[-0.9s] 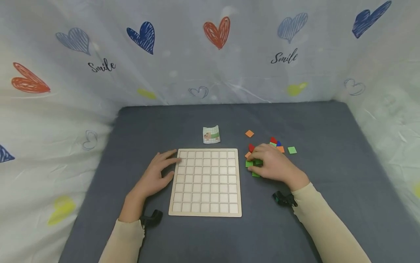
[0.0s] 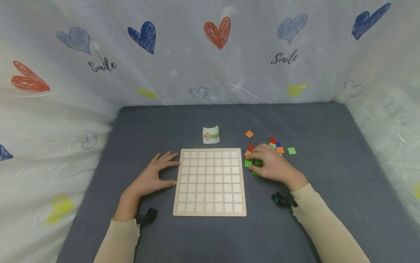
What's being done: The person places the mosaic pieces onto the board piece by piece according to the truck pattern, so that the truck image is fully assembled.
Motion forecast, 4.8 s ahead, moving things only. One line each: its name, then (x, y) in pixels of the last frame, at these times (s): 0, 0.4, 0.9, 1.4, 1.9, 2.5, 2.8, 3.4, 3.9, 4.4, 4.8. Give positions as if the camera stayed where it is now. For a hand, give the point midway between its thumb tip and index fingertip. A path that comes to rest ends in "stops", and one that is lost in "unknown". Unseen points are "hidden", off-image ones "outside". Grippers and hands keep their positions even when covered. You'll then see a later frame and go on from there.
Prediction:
green square tile: (248, 164) (249, 164) (247, 163) (243, 161) (232, 173) stops
right hand: (246, 165) (247, 165) (246, 163) (241, 164) (231, 174) (230, 176) (230, 176) (231, 175) (239, 164) (257, 151) (260, 152)

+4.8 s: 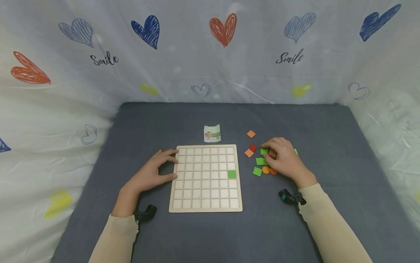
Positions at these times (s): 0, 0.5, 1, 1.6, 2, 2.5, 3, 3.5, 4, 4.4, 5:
green square tile: (264, 151) (263, 152) (263, 152) (263, 152) (262, 151) (258, 152) (242, 165) (233, 180) (233, 182) stops
right hand: (261, 152) (262, 152) (261, 153) (261, 153) (259, 153) (255, 153) (239, 167) (230, 181) (229, 184) stops

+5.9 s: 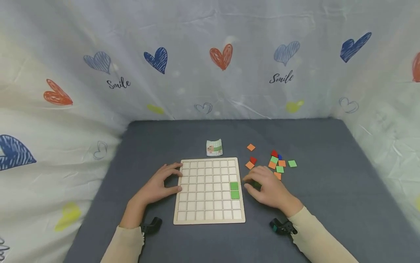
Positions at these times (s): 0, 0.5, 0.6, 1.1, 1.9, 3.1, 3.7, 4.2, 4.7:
green square tile: (260, 173) (260, 173) (260, 173) (260, 173) (259, 173) (257, 174) (239, 182) (226, 185) (226, 186)
right hand: (243, 185) (257, 175) (257, 174) (258, 173) (257, 174) (255, 175) (236, 183) (223, 187) (223, 187)

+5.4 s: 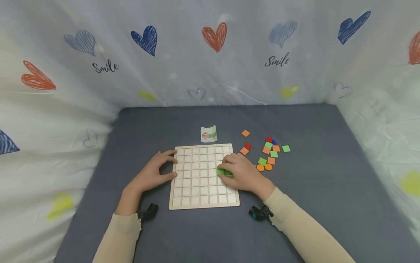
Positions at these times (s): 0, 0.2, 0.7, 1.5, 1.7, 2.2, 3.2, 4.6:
right hand: (217, 173) (217, 173) (217, 173) (223, 170) (227, 167) (242, 164) (262, 162) (260, 162)

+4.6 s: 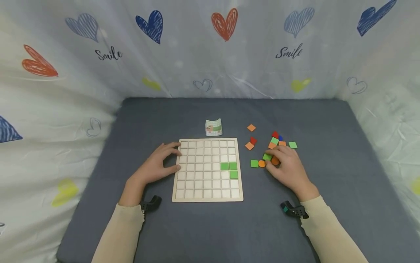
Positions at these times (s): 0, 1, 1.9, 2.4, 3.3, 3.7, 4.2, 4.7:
green square tile: (267, 157) (236, 171) (225, 175) stops
right hand: (265, 158) (234, 171) (222, 176) (222, 176) (222, 176) (222, 176) (232, 167) (249, 162)

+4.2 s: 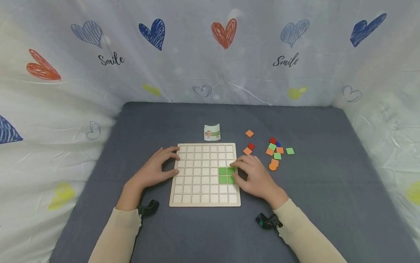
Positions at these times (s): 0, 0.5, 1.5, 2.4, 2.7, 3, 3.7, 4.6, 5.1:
green square tile: (252, 168) (252, 168) (251, 168) (247, 166) (239, 167) (231, 167) (214, 171) stops
right hand: (230, 171) (247, 167) (250, 169) (244, 166) (237, 167) (228, 169) (212, 171) stops

